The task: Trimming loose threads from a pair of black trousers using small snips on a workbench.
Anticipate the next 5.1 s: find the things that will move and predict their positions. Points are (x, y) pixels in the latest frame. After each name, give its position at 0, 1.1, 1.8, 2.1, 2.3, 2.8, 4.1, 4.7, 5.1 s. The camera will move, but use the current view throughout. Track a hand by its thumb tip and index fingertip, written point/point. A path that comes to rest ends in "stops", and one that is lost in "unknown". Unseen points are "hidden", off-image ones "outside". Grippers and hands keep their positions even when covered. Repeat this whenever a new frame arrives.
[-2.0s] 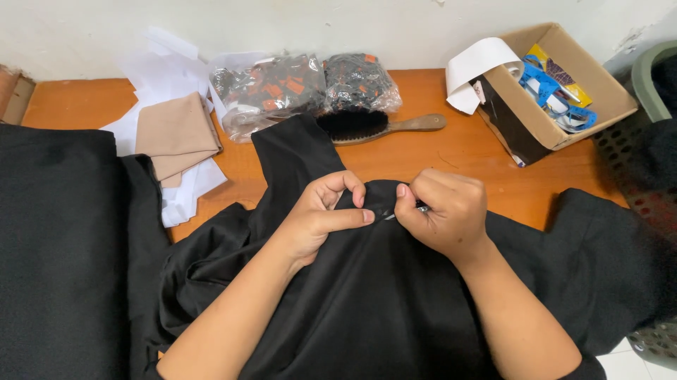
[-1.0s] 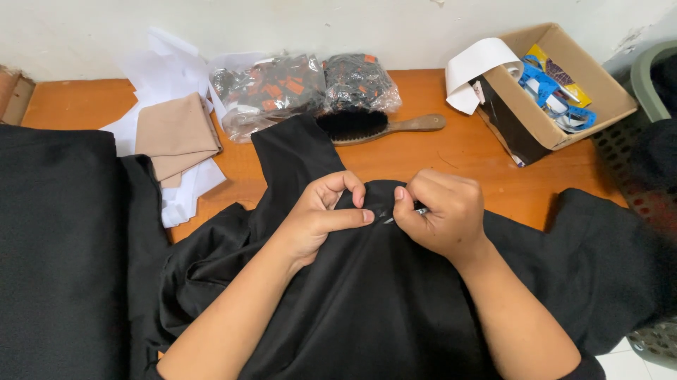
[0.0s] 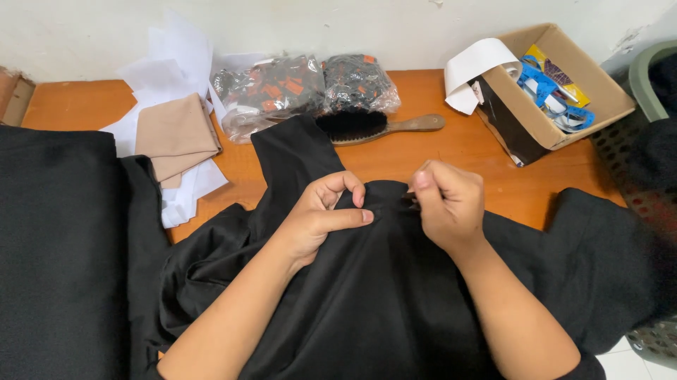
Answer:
small thread snips: (421, 196) (459, 161) (419, 199) (422, 205) (422, 205) (421, 200) (391, 198) (395, 198) (418, 185)
left hand: (365, 211)/(355, 199) (360, 212)/(373, 172) (372, 214)/(368, 177) (366, 210)/(371, 181) (371, 209)/(380, 188) (376, 208)/(382, 200) (378, 206)/(379, 203) (377, 202)/(379, 199) (364, 200)/(375, 184)
right hand: (421, 170)/(419, 202) (429, 145)/(420, 156) (382, 193)/(383, 193) (391, 188)/(392, 202) (390, 189)/(393, 206) (389, 189)/(389, 200) (405, 167)/(417, 219) (408, 165)/(399, 213) (432, 163)/(400, 195)

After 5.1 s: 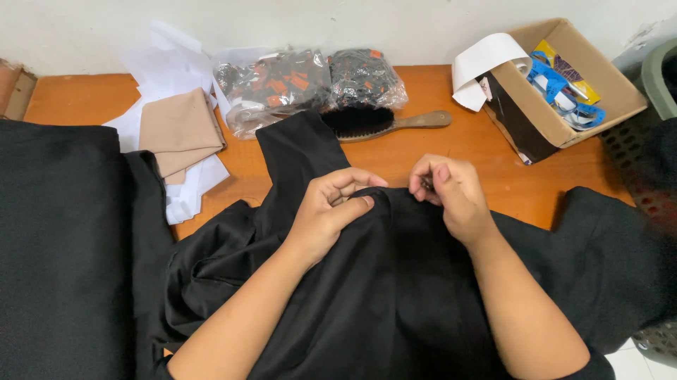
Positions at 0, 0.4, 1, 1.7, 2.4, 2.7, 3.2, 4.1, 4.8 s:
small thread snips: (427, 184) (429, 203) (448, 211) (423, 206) (431, 213) (422, 218) (419, 218) hidden (450, 182)
left hand: (371, 198)/(383, 181) (370, 196)/(383, 176) (386, 232)/(399, 194) (398, 244)/(402, 195) (388, 244)/(394, 185) (382, 233)/(391, 184) (382, 227)/(390, 182) (353, 205)/(366, 178) (343, 200)/(350, 185)
right hand: (443, 161)/(408, 193) (389, 231)/(395, 222) (402, 245)/(404, 238) (419, 186)/(425, 209) (410, 191)/(421, 209) (410, 190)/(430, 221) (407, 188)/(434, 223) (459, 143)/(444, 175) (407, 203)/(442, 196)

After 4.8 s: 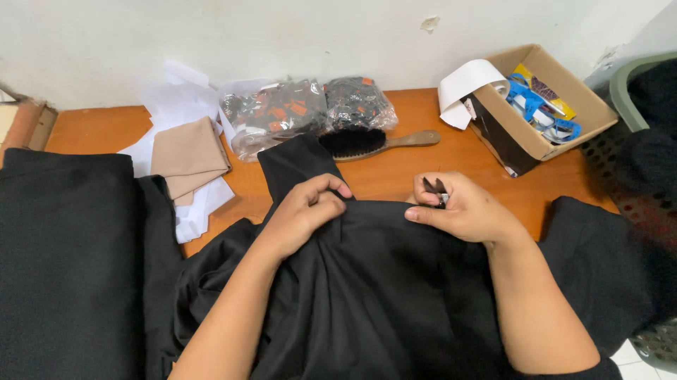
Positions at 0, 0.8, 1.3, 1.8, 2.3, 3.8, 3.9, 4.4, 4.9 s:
black trousers: (365, 290) (348, 272) (351, 276) (353, 276) (351, 277) stops
small thread snips: (439, 194) (430, 163) (420, 174) (390, 189) (417, 172) (380, 216) (377, 217) (377, 214) (373, 211)
left hand: (342, 214)/(349, 200) (317, 188)/(320, 190) (339, 223)/(348, 199) (335, 197)/(353, 185) (332, 195)/(342, 187) (360, 223)/(356, 219) (359, 217)/(355, 218) (357, 214)/(353, 218) (351, 211)/(348, 217)
right hand: (401, 214)/(433, 207) (390, 169)/(420, 176) (385, 178)/(415, 181) (362, 216)/(400, 195) (383, 175)/(414, 183) (378, 189)/(396, 213) stops

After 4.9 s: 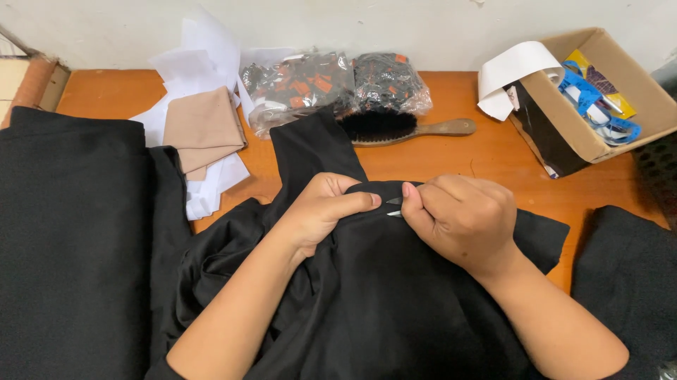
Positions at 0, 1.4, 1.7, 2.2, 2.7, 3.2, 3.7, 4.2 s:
small thread snips: (400, 208) (402, 203) (398, 206) (397, 202) (399, 201) (428, 190) (411, 213) (438, 196)
right hand: (412, 181)/(427, 209) (419, 176)/(433, 212) (413, 181)/(428, 212) (411, 181)/(424, 205) (414, 179)/(428, 210) (424, 205)/(407, 198) (389, 204)/(385, 211) (425, 241)/(419, 181)

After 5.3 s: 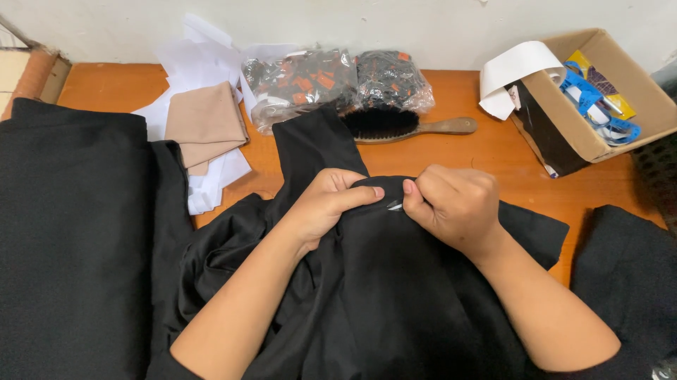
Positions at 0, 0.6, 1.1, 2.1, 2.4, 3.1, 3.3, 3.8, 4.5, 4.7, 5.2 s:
small thread snips: (401, 204) (415, 199) (436, 158) (427, 185) (437, 184) (470, 202) (461, 213) (452, 212) (416, 228) (412, 225) (434, 206)
left hand: (377, 195)/(379, 199) (379, 196)/(380, 202) (363, 166)/(382, 181) (365, 173)/(388, 193) (379, 191)/(387, 189) (391, 203)/(383, 211) (390, 196)/(387, 206) (387, 190)/(385, 201) (390, 189)/(390, 201) (390, 191)/(389, 202) (383, 191)/(384, 201)
right hand: (411, 176)/(433, 204) (426, 164)/(434, 197) (409, 162)/(403, 161) (387, 204)/(397, 180) (401, 180)/(402, 191) (410, 193)/(421, 181) (402, 210)/(405, 198) (403, 200)/(403, 206) (403, 201)/(399, 191) (397, 206)/(398, 198) (405, 195)/(402, 203)

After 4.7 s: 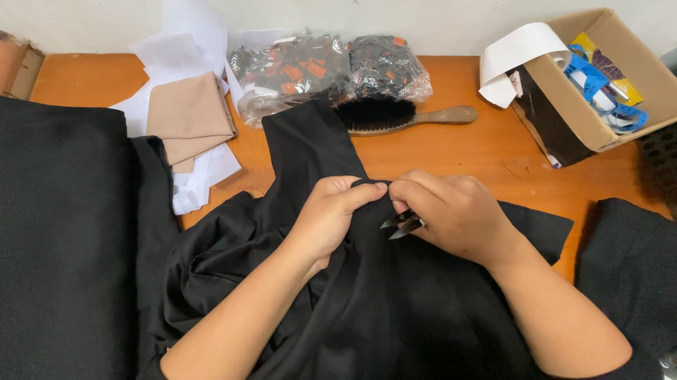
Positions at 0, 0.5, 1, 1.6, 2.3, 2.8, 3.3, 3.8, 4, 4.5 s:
small thread snips: (409, 223) (432, 203) (409, 229) (467, 209) (440, 249) (441, 248) (444, 250) stops
left hand: (385, 187)/(385, 199) (379, 187)/(380, 197) (395, 190)/(393, 202) (390, 198)/(371, 220) (386, 186)/(377, 208) (387, 187)/(376, 211) (389, 191)/(383, 215) (391, 194)/(391, 215) (391, 195)/(393, 216) (391, 196)/(393, 207)
right hand: (394, 204)/(394, 194) (402, 192)/(398, 201) (391, 212)/(395, 200) (496, 190)/(424, 214) (407, 217)/(412, 235) (405, 215)/(411, 234) (407, 221)/(417, 238) (406, 222)/(415, 241) (408, 223)/(416, 242) (415, 224)/(412, 242)

